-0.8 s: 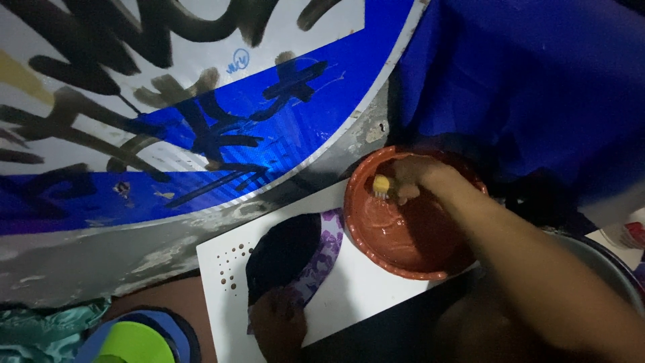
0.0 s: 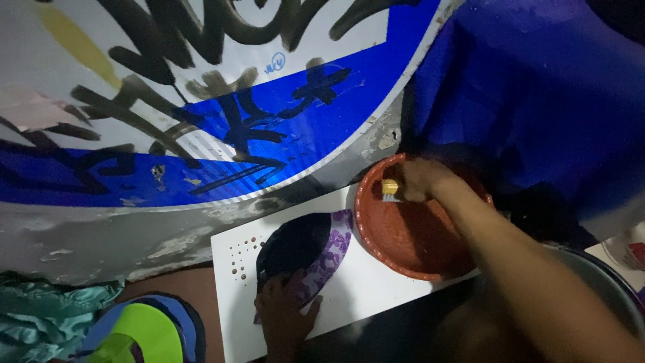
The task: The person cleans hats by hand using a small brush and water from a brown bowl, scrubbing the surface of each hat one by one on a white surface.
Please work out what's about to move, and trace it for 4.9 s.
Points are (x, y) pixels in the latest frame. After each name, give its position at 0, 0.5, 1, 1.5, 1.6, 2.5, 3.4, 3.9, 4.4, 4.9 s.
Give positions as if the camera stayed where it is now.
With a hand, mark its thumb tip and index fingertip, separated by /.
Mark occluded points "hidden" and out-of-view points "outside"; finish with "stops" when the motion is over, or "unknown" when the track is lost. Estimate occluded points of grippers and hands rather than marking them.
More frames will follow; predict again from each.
small yellow scrub brush: (391, 190) (392, 192) (339, 200) (302, 258) (308, 230) (289, 244) (306, 243) (334, 240) (352, 216) (342, 241)
left hand: (319, 298)/(299, 271) (315, 298)/(302, 272) (313, 296)/(300, 272) (315, 297)/(300, 274) (313, 296)/(300, 273) (314, 297)/(299, 272) (312, 298)/(299, 276) (312, 297)/(299, 274) (308, 290)/(297, 274) (307, 288)/(299, 274)
right hand: (414, 194)/(411, 189) (395, 201)/(405, 197) (330, 221)/(333, 196) (318, 265)/(296, 249) (330, 242)/(308, 229) (314, 253)/(285, 243) (320, 266)/(305, 238) (331, 276)/(338, 233) (354, 237)/(357, 211) (330, 269)/(347, 232)

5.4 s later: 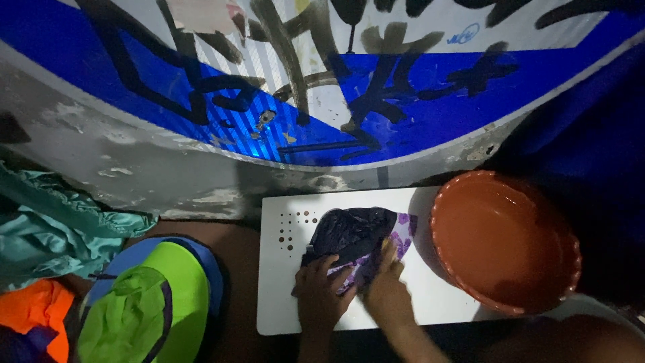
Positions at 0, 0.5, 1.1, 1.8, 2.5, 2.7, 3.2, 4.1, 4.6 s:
small yellow scrub brush: (386, 248) (409, 213) (406, 220) (404, 215) (389, 238) (359, 276) (352, 271) (402, 247) (388, 241)
left hand: (355, 289)/(351, 267) (361, 288)/(350, 265) (361, 287)/(349, 266) (361, 286)/(350, 265) (341, 274)/(339, 268) (332, 264)/(329, 261) (323, 253)/(321, 255) (317, 237)/(319, 236) (315, 242)/(309, 235)
right hand: (367, 282)/(394, 242) (396, 234)/(418, 213) (382, 235)/(415, 211) (384, 228)/(415, 207) (384, 266)/(407, 223) (371, 306)/(372, 261) (364, 300)/(361, 262) (404, 274)/(409, 244) (382, 274)/(397, 236)

